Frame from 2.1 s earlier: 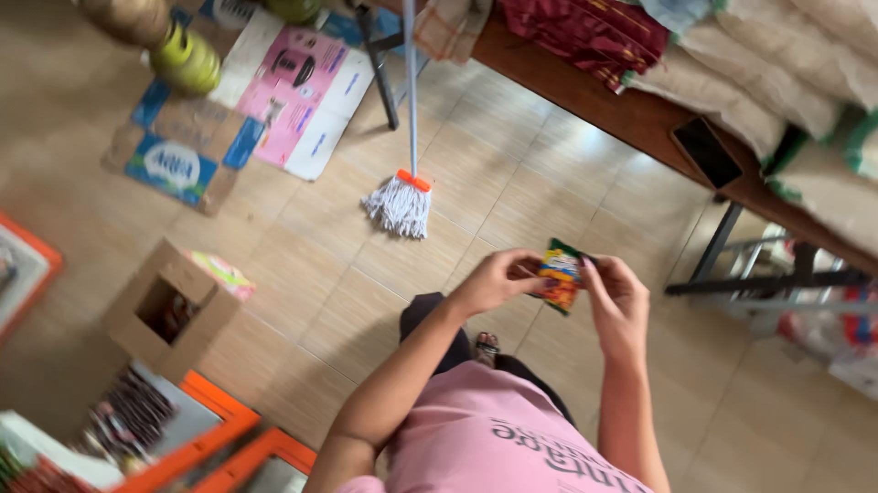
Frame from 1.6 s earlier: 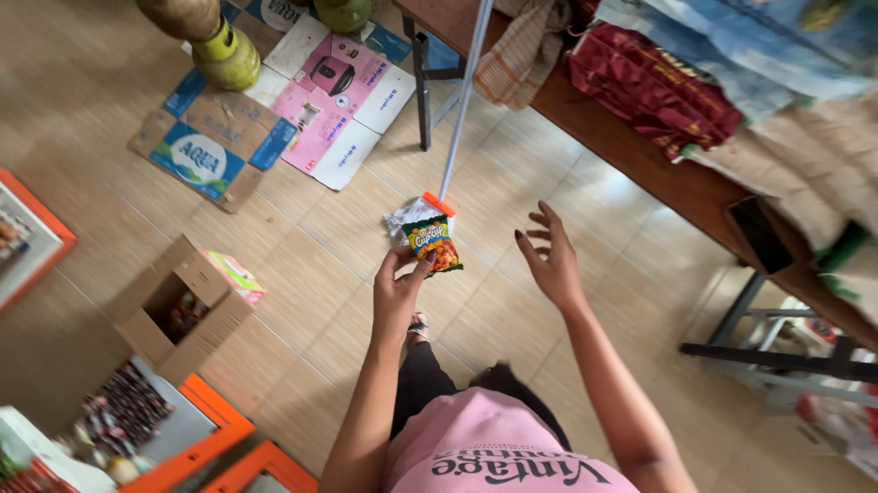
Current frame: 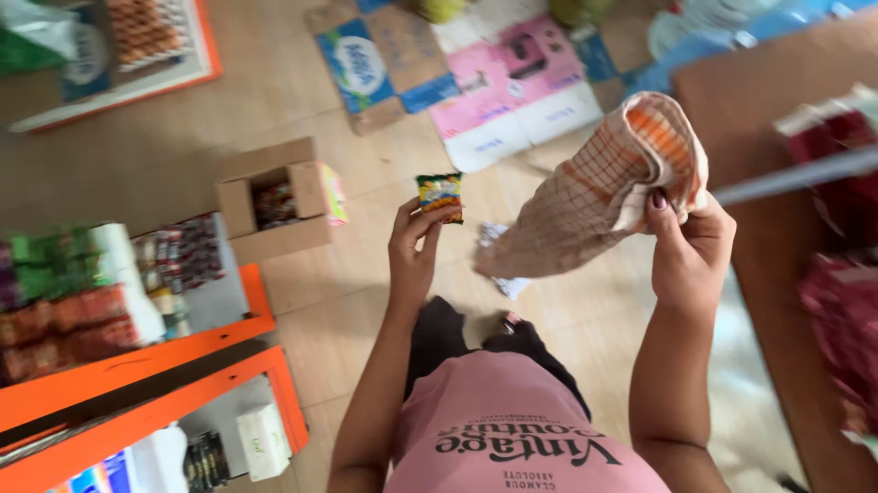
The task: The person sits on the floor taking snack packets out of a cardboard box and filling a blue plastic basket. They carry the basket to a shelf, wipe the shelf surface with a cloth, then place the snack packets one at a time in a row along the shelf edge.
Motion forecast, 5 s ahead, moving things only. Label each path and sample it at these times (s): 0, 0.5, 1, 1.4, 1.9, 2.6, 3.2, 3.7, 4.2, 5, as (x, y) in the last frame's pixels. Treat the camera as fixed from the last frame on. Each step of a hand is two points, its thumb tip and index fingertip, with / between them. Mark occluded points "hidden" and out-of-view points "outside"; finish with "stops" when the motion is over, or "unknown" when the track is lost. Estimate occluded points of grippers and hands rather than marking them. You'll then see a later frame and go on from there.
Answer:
green and yellow snack packet: (440, 197) (330, 117) outside outside outside outside outside outside outside hidden
beige checked cloth: (604, 185) (368, 74) outside outside outside outside outside outside outside outside
left hand: (440, 221)/(448, 203) (362, 149)/(346, 127) outside outside outside outside outside outside outside outside
right hand: (657, 204)/(655, 201) (416, 45)/(404, 35) outside outside outside outside outside outside outside outside

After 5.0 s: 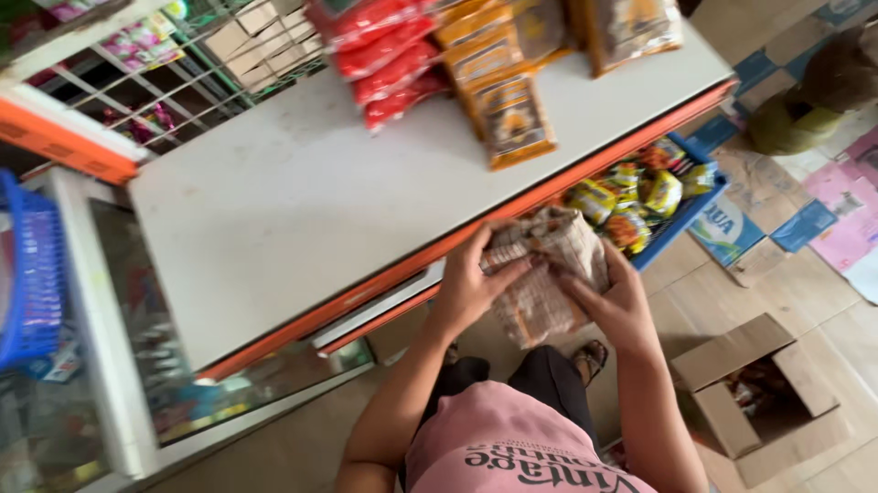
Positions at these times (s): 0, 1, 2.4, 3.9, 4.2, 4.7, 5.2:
beige checked cloth: (542, 271) (424, 199) (441, 206) (297, 125) (258, 192) (205, 223) (191, 238)
left hand: (528, 261)/(515, 221) (356, 224)/(333, 193) (370, 230)/(338, 193) (255, 252)/(208, 228) (239, 255)/(180, 232) (212, 259)/(150, 248) (192, 263)/(115, 266)
right hand: (560, 273)/(572, 233) (401, 208)/(408, 161) (423, 201)/(440, 159) (251, 117)/(253, 79) (240, 218)/(224, 194) (191, 259)/(163, 226) (183, 281)/(142, 254)

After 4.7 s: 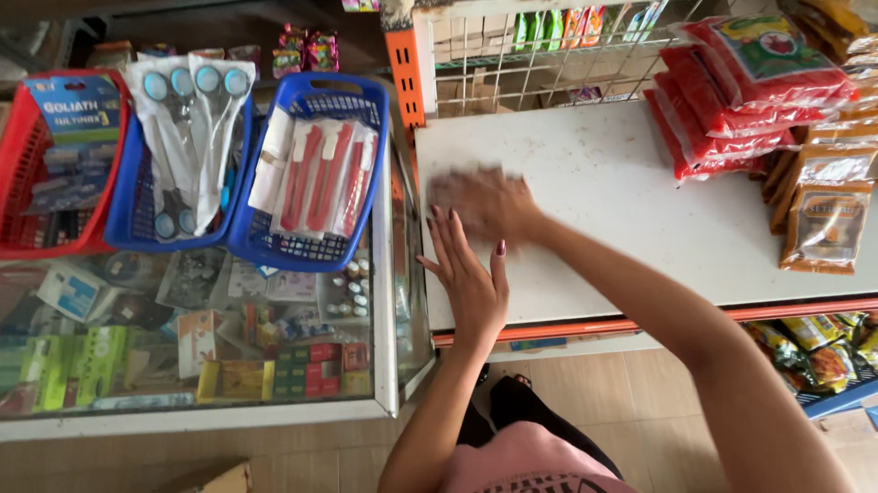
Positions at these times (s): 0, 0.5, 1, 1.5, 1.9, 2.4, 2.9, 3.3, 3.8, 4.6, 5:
beige checked cloth: (473, 203) (466, 214) (483, 242) (529, 274) (687, 286) (620, 313) (684, 328) (817, 319) (861, 316) outside outside
left hand: (501, 246)/(453, 213) (492, 246)/(431, 221) (478, 251)/(432, 223) (487, 236)/(465, 198) (580, 244)/(577, 197) (620, 260)/(629, 219) (657, 293)/(662, 244) (774, 310)/(821, 260) (782, 243)/(855, 234) (808, 241)/(835, 193) (808, 241)/(831, 193)
right hand: (448, 229)/(432, 188) (442, 248)/(417, 209) (459, 270)/(432, 230) (498, 282)/(499, 245) (649, 279)/(655, 251) (605, 340)/(610, 307) (661, 335)/(679, 309) (814, 321)/(837, 298) (850, 320)/(866, 293) (869, 232)/outside (876, 231)/outside

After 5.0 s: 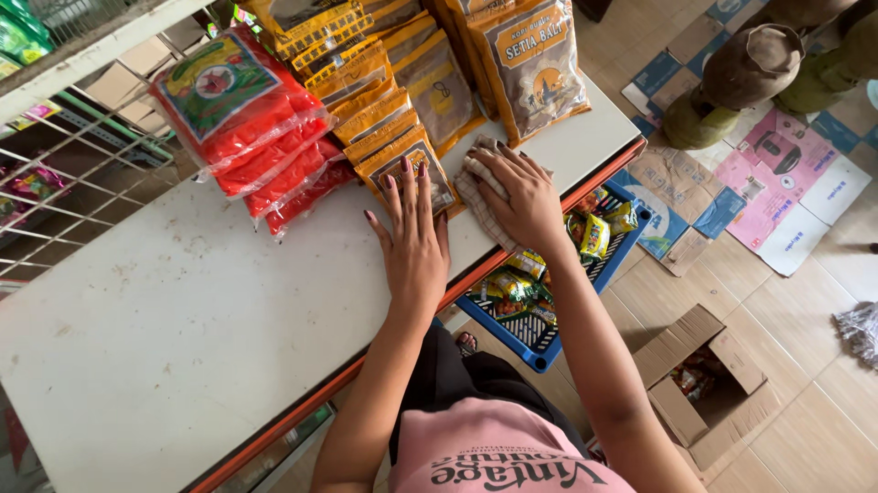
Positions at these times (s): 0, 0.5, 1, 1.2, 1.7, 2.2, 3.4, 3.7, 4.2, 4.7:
beige checked cloth: (494, 192) (494, 189) (485, 181) (504, 209) (621, 143) (601, 177) (539, 198) (564, 187) (566, 191) (368, 278)
left hand: (445, 215)/(421, 171) (443, 215)/(418, 170) (444, 217)/(427, 168) (441, 215)/(420, 171) (442, 220)/(420, 172) (444, 217)/(428, 174) (444, 219)/(411, 171) (443, 218)/(394, 172) (429, 257)/(391, 200) (197, 375)/(115, 345)
right hand: (480, 183)/(475, 153) (478, 183)/(475, 151) (466, 168)/(461, 136) (483, 204)/(473, 173) (622, 124)/(627, 97) (580, 173)/(578, 141) (527, 192)/(532, 171) (537, 186)/(549, 154) (560, 178)/(565, 151) (370, 284)/(338, 255)

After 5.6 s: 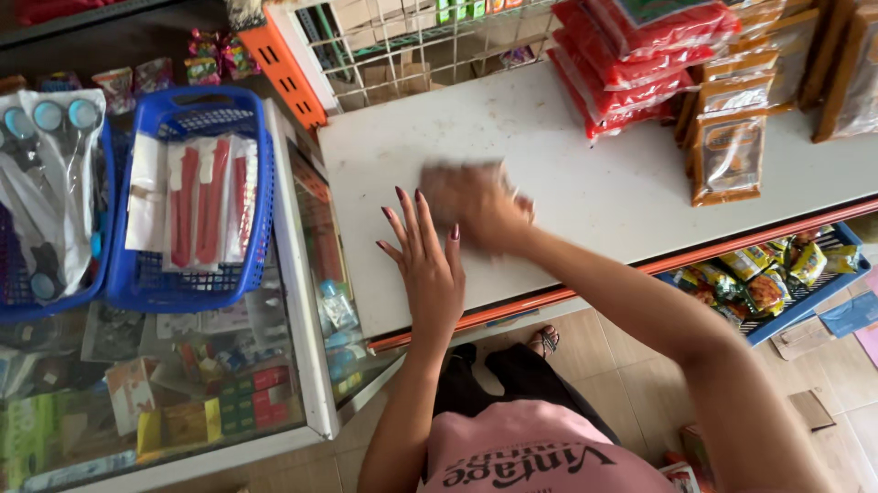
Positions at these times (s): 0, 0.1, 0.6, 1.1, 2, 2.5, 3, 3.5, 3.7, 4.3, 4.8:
beige checked cloth: (469, 200) (474, 215) (419, 206) (397, 170) (507, 112) (455, 181) (449, 281) (571, 251) (606, 285) outside (795, 148)
left hand: (457, 233)/(419, 195) (462, 229)/(421, 191) (444, 224)/(378, 203) (413, 247)/(363, 220) (393, 265)/(351, 238) (385, 294)/(354, 254) (419, 299)/(385, 243) (585, 267)/(566, 211) (637, 249)/(630, 197) (723, 206)/(707, 150) (711, 202)/(700, 151)
right hand: (457, 222)/(424, 188) (444, 245)/(417, 208) (393, 216)/(369, 183) (363, 203)/(342, 175) (470, 92)/(477, 52) (411, 192)/(409, 158) (433, 319)/(413, 281) (551, 276)/(549, 224) (580, 297)/(585, 257) outside (802, 136)/(846, 93)

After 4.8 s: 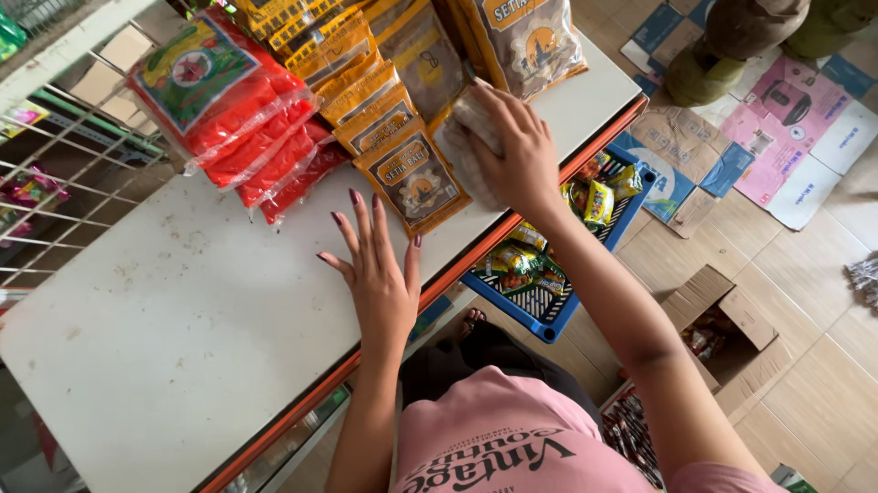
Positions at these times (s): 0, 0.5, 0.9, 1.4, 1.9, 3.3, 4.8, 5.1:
green and yellow snack packet: hidden hidden (532, 236) (549, 290) (537, 286) (209, 427) (82, 426) (25, 446)
green and yellow snack packet: hidden hidden hidden (577, 248) (574, 250) (247, 410) (29, 325) outside
left hand: (416, 238)/(371, 200) (422, 244)/(386, 203) (536, 300)/(541, 256) (544, 302)/(539, 283) (531, 299)/(527, 277) (217, 454)/(179, 399) (88, 434)/(68, 424) (40, 451)/(5, 451)
right hand: (469, 135)/(475, 84) (613, 170)/(634, 145) (525, 248)/(542, 219) (564, 313)/(569, 280) (566, 258)/(587, 242) (249, 409)/(251, 369) (38, 329)/(22, 297) outside

